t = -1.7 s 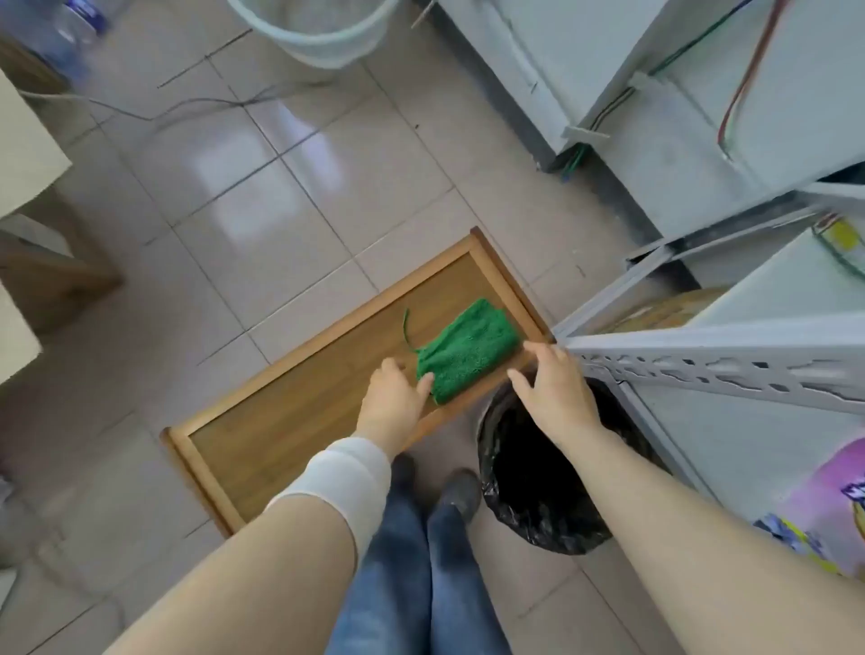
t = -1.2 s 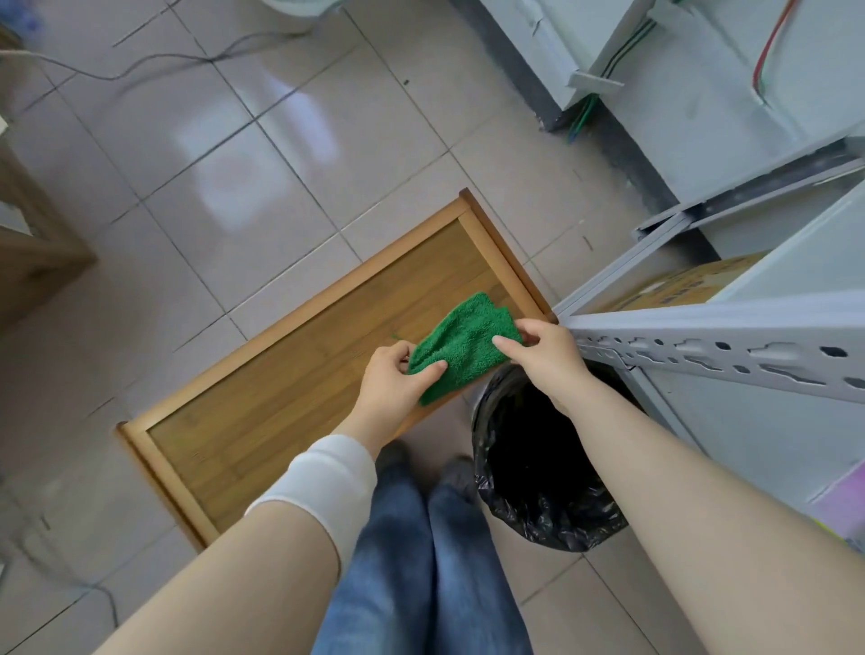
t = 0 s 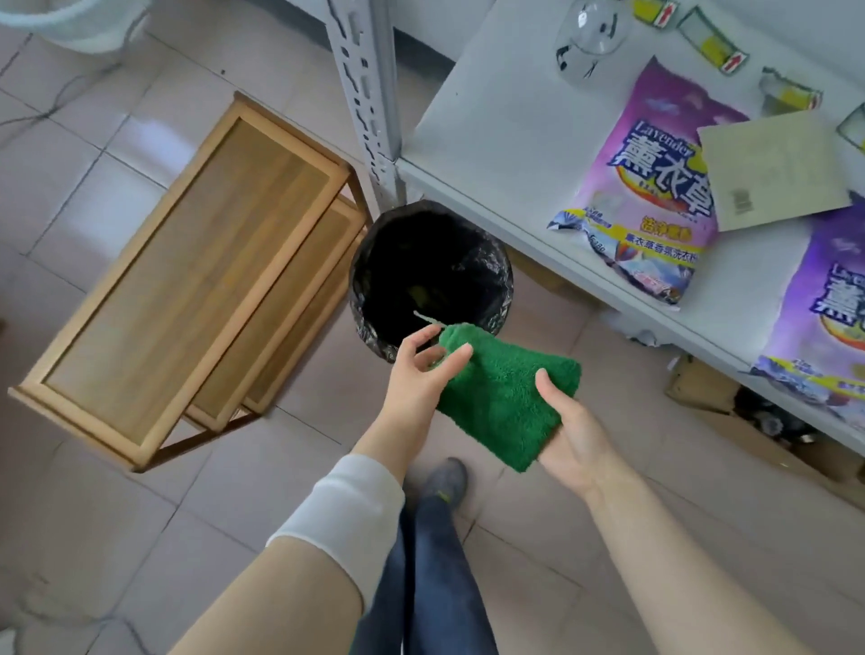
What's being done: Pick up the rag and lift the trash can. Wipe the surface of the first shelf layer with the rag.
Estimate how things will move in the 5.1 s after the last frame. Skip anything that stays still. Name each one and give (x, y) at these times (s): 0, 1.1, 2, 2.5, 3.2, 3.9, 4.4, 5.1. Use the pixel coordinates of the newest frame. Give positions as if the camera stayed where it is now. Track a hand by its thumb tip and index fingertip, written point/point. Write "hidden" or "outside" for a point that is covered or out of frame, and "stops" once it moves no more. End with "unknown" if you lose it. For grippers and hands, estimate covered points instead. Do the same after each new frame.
green rag: (506, 393) (553, 390) hidden hidden hidden hidden hidden hidden
trash can with black liner: (431, 281) (425, 340) hidden hidden hidden hidden hidden hidden
left hand: (470, 347)/(446, 326) (354, 368)/(350, 359) unknown
right hand: (530, 369)/(498, 365) (609, 369)/(558, 357) unknown

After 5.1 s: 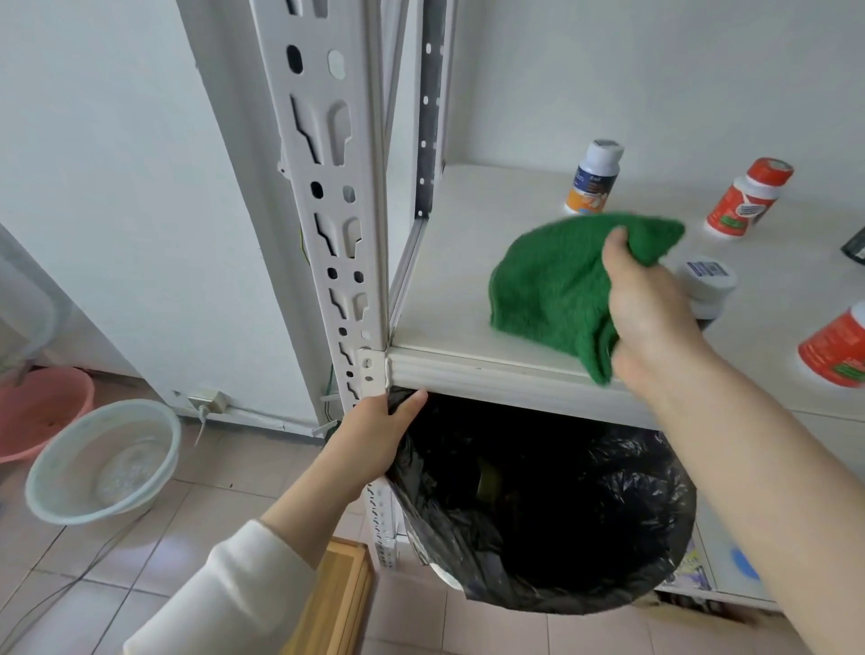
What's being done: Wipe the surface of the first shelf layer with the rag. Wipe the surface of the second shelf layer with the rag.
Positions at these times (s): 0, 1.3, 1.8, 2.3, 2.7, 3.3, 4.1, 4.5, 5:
green rag: (568, 284) (478, 352) (455, 291) (570, 398) outside outside outside outside outside
trash can with black liner: (538, 500) (528, 505) (524, 510) (553, 539) (710, 597) outside outside outside outside
left hand: (423, 385)/(420, 416) (421, 388)/(405, 423) (420, 389)/(401, 419) (455, 415)/(439, 451) (603, 474)/(582, 496) (860, 511)/(814, 519) outside outside outside
right hand: (598, 223)/(566, 245) (452, 329)/(436, 290) (428, 276)/(422, 245) (568, 411)/(564, 392) outside outside outside outside outside

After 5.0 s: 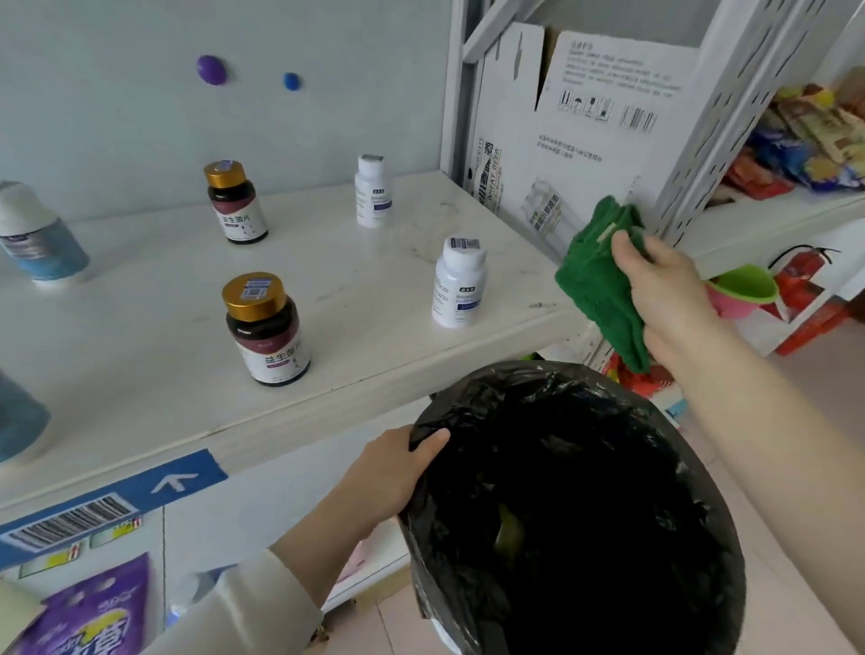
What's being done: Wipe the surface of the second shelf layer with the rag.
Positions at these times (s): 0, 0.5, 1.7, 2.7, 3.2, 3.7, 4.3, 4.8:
green rag: (604, 281) (510, 275) (428, 229) (471, 265) (502, 284) (582, 323) (548, 339) (513, 311)
trash can with black liner: (570, 516) (594, 456) (537, 426) (542, 435) (532, 437) stops
left hand: (447, 422)/(444, 444) (471, 410)/(471, 430) (413, 403)/(427, 420) (414, 393)/(432, 410) (414, 390)/(419, 406) (418, 390)/(426, 410) (417, 392)/(433, 412) (416, 394)/(434, 416)
right hand: (612, 229)/(592, 224) (498, 253)/(483, 240) (419, 212)/(410, 214) (447, 252)/(425, 249) (496, 267)/(476, 268) (562, 286)/(542, 284) (537, 339)/(512, 326) (517, 316)/(496, 310)

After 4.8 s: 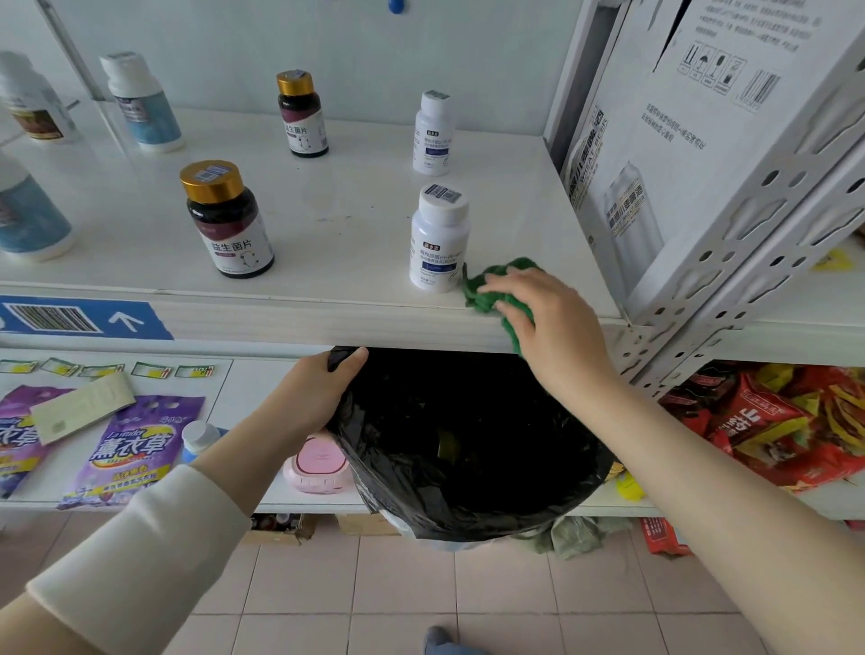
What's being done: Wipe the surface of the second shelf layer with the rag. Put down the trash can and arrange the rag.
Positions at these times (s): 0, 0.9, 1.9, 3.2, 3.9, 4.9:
green rag: (500, 296) (459, 400) (358, 208) (333, 340) (127, 595) outside
trash can with black liner: (468, 443) (464, 449) (357, 428) (366, 442) (92, 647) outside
left hand: (366, 341)/(373, 370) (354, 353)/(359, 382) (223, 349)/(237, 374) (240, 368)/(254, 385) outside outside
right hand: (500, 303)/(484, 289) (442, 351)/(422, 333) (344, 178)/(347, 175) (315, 313)/(302, 295) (81, 550)/(57, 530) outside

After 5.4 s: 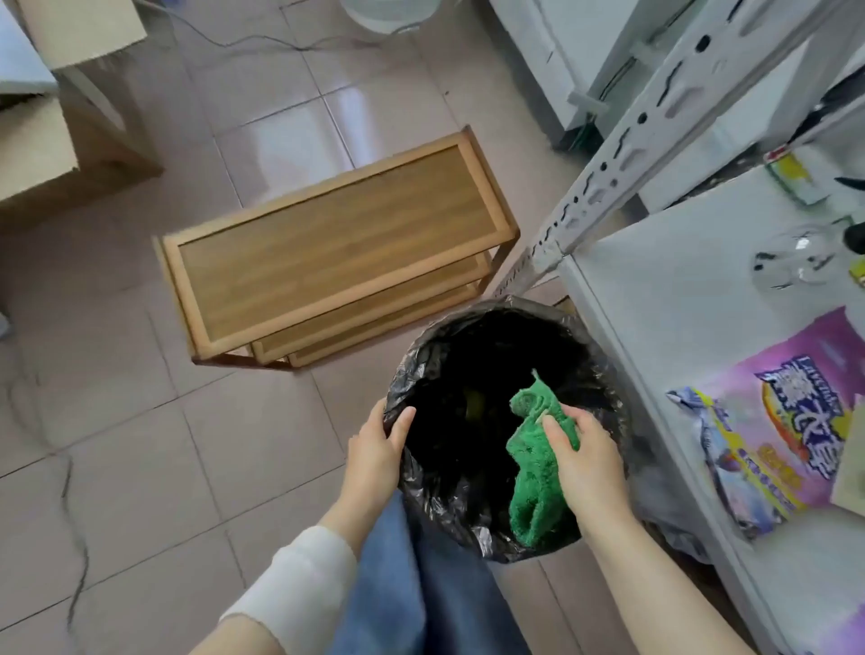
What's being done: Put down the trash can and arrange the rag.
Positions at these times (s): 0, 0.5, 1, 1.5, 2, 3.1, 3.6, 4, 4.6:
green rag: (538, 459) (499, 374) (509, 374) (546, 382) (706, 441) hidden hidden hidden hidden
trash can with black liner: (503, 429) (492, 367) (500, 347) stops
left hand: (411, 403)/(404, 396) (421, 346)/(418, 342) (420, 341)/(388, 333) (482, 389)/(472, 398) (670, 375)/(696, 287) unknown
right hand: (547, 410)/(550, 395) (507, 342)/(518, 335) (532, 352)/(517, 345) (646, 369)/(597, 341) outside/(688, 327) unknown

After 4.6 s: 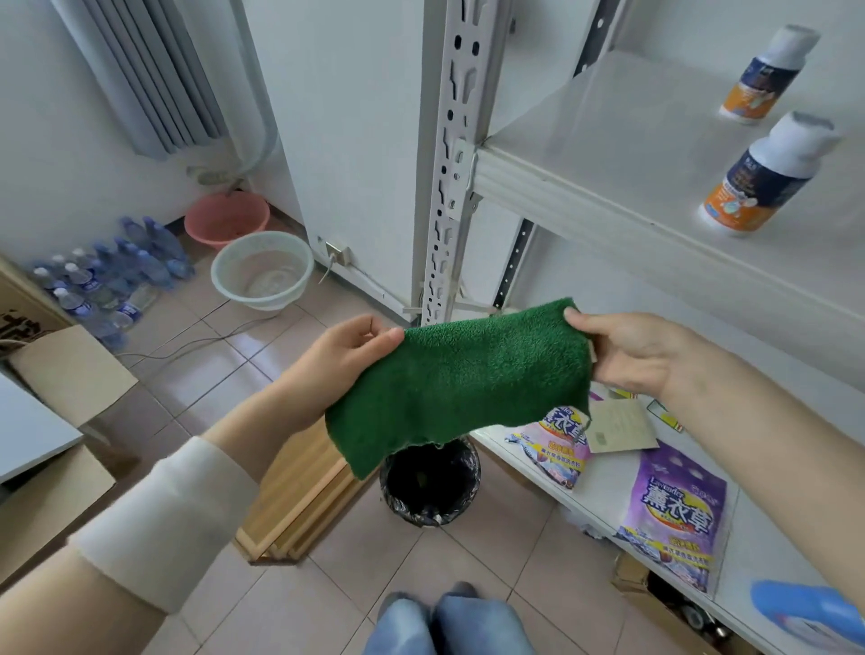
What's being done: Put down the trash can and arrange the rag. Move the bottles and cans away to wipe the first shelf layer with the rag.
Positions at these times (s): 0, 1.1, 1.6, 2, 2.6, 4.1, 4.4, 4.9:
green rag: (462, 381) (610, 143) (638, 159) (603, 151) (602, 194) (685, 173) (793, 154) (789, 180)
white bottle with blue and orange label: (765, 176) (765, 176) (765, 176) (765, 176) (642, 71) (638, 72) (685, 118) (696, 139)
left hand: (404, 327)/(389, 353) (607, 43)/(612, 45) (689, 81)/(675, 83) (835, 168)/(822, 126) outside (686, 17)/outside (742, 73)/(745, 42) outside
right hand: (552, 319)/(544, 316) (680, 60)/(676, 48) (762, 17)/(730, 20) (663, 117)/(625, 97) (611, 173)/(576, 168) (674, 190)/(637, 148) (759, 156)/(756, 125) (766, 211)/(746, 156)

